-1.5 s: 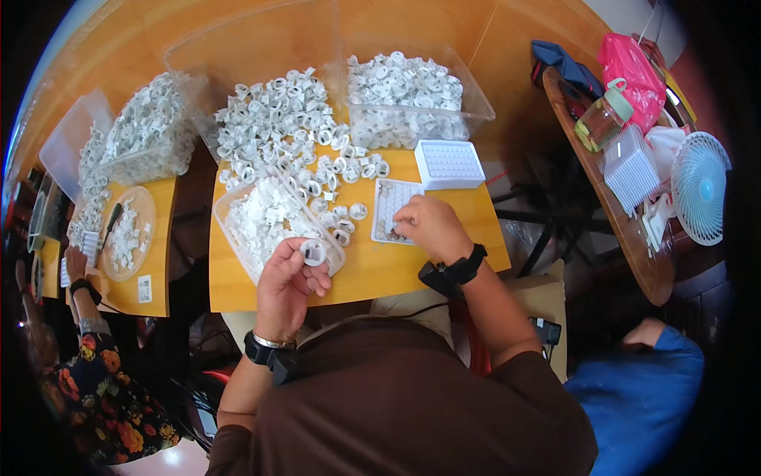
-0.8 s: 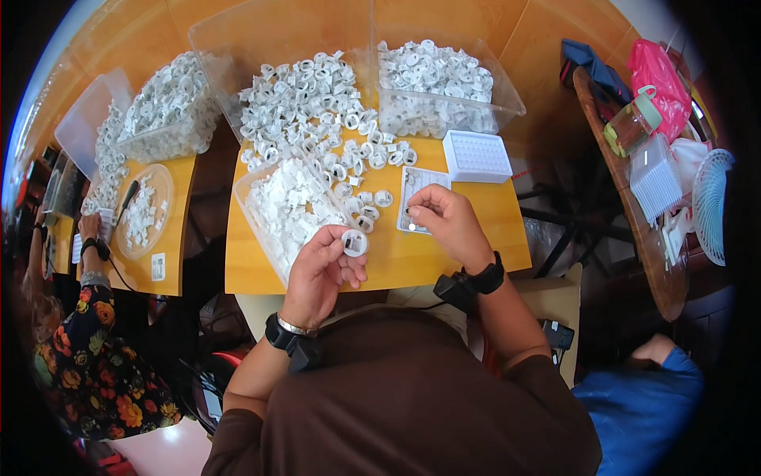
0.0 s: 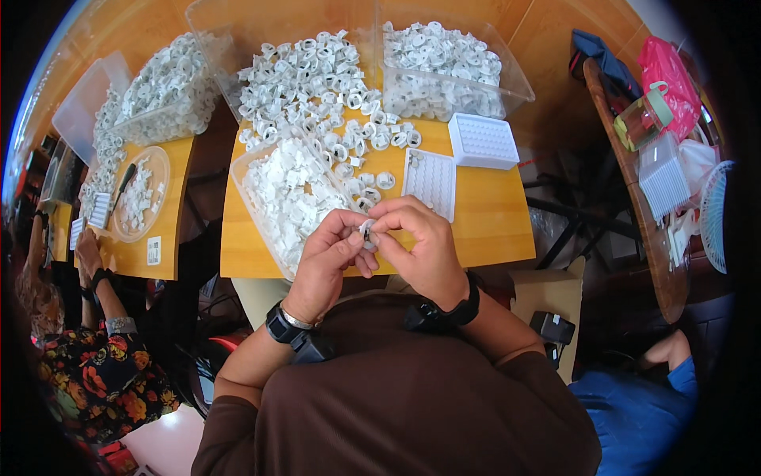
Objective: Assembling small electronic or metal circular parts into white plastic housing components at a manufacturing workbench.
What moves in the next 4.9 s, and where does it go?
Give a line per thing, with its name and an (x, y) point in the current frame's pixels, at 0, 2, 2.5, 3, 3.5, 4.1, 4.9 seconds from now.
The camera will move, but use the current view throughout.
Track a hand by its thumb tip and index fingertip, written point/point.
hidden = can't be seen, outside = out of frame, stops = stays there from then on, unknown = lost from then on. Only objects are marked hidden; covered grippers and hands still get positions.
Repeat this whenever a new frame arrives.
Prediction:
white round plastic housing: (367, 233) (347, 211) (360, 220) (357, 229) (360, 234) (344, 231) (362, 230)
silver button cell: hidden (372, 205) (361, 221) (356, 230) (360, 234) (343, 231) hidden
left hand: (358, 233)/(369, 225) (331, 205)/(342, 205) (346, 215)/(355, 213) (347, 226)/(359, 224) (349, 230)/(359, 228) (325, 228)/(343, 225) (349, 231)/(360, 225)
right hand: (380, 232)/(382, 225) (387, 206)/(381, 199) (373, 226)/(375, 219) (366, 233)/(369, 230) (373, 229)/(374, 227) (418, 162)/(417, 159) (377, 231)/(375, 224)

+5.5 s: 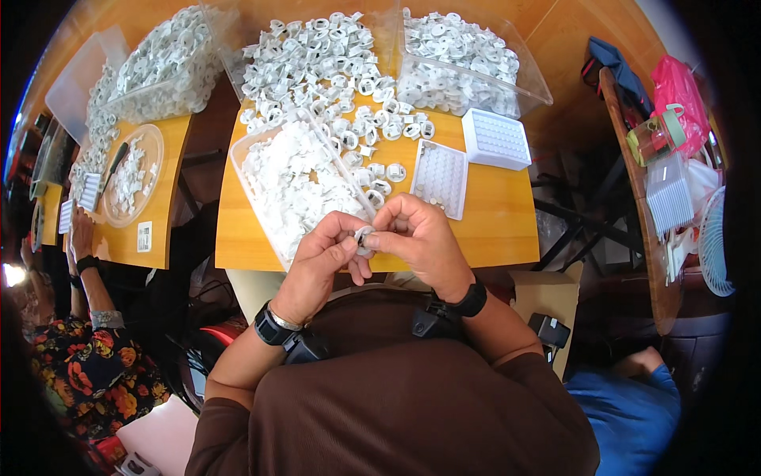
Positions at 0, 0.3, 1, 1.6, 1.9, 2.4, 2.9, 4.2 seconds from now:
white round plastic housing: (364, 240) (345, 227) (269, 212) (306, 230) (322, 229) (347, 227) (367, 236) (378, 245)
small white plastic cover: hidden hidden hidden hidden (358, 185) (369, 210) (389, 231) (377, 237)
silver button cell: (363, 240) (345, 228) (270, 213) (308, 232) (323, 231) (346, 229) (367, 237) hidden
left hand: (353, 239)/(365, 231) (331, 226)/(347, 221) (249, 217)/(265, 205) (282, 232)/(303, 222) unknown
right hand: (370, 235)/(379, 229) (391, 188)/(390, 187) (386, 179)/(383, 176) (358, 205)/(355, 204) (367, 191)/(354, 176) (383, 210)/(371, 193) (400, 219)/(391, 217) (387, 235)/(382, 225)

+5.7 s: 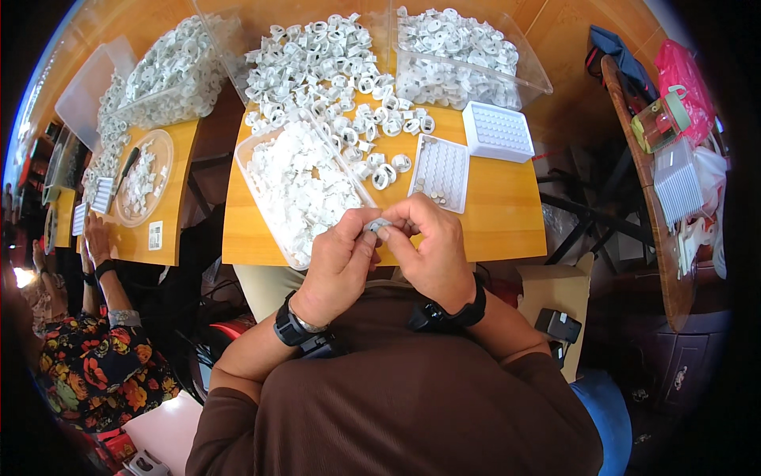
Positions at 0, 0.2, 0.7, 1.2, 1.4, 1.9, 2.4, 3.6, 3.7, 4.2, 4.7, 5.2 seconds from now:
white round plastic housing: (376, 227) (376, 230) (379, 227) (377, 234) (377, 229) (435, 119) hidden hidden hidden hidden hidden hidden
white round plastic housing: hidden hidden hidden hidden hidden hidden hidden (384, 203) (386, 205) (389, 222) (359, 213) (363, 223)
small white plastic cover: (376, 224) (376, 227) (379, 225) (377, 233) (377, 228) (435, 119) hidden hidden hidden hidden hidden hidden
left hand: (371, 234)/(381, 217) (370, 236)/(381, 218) (366, 239)/(379, 214) (366, 242)/(382, 218) (368, 239)/(380, 219) (361, 243)/(360, 203) (348, 240)/(349, 200) (360, 202)/(378, 187) (360, 198)/(382, 189) (369, 214)/(390, 212) (336, 208)/(354, 203) (343, 215)/(359, 213)
right hand: (386, 227)/(392, 219) (389, 227)/(394, 222) (388, 230)/(391, 221) (391, 229)/(399, 229) (392, 225)/(396, 222) (456, 127)/(455, 110) (438, 131)/(433, 131) (401, 194)/(398, 188) (401, 197)/(397, 191) (396, 201)/(393, 197) (423, 191)/(423, 190) (427, 179)/(426, 179)

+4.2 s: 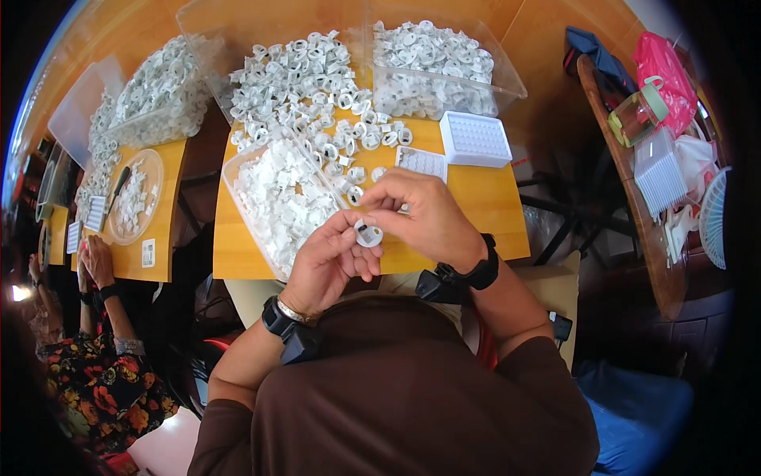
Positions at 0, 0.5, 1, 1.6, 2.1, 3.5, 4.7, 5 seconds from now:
white round plastic housing: (369, 233) (340, 226) (345, 236) (347, 236) (360, 252) (363, 252) (336, 241) (341, 237)
silver button cell: hidden hidden hidden (363, 231) (358, 246) (363, 252) (335, 242) (340, 238)
left hand: (350, 226)/(370, 223) (318, 222)/(335, 216) (325, 229)/(341, 226) (329, 231)/(342, 227) (348, 244)/(354, 242) (354, 245)/(360, 240) (320, 232)/(332, 232) (323, 230)/(334, 230)
right hand: (375, 213)/(371, 209) (404, 202)/(403, 201) (407, 190)/(406, 190) (374, 227)/(376, 220) (366, 245)/(371, 238) (375, 249)/(385, 250) (411, 199)/(407, 196) (409, 195)/(410, 191)

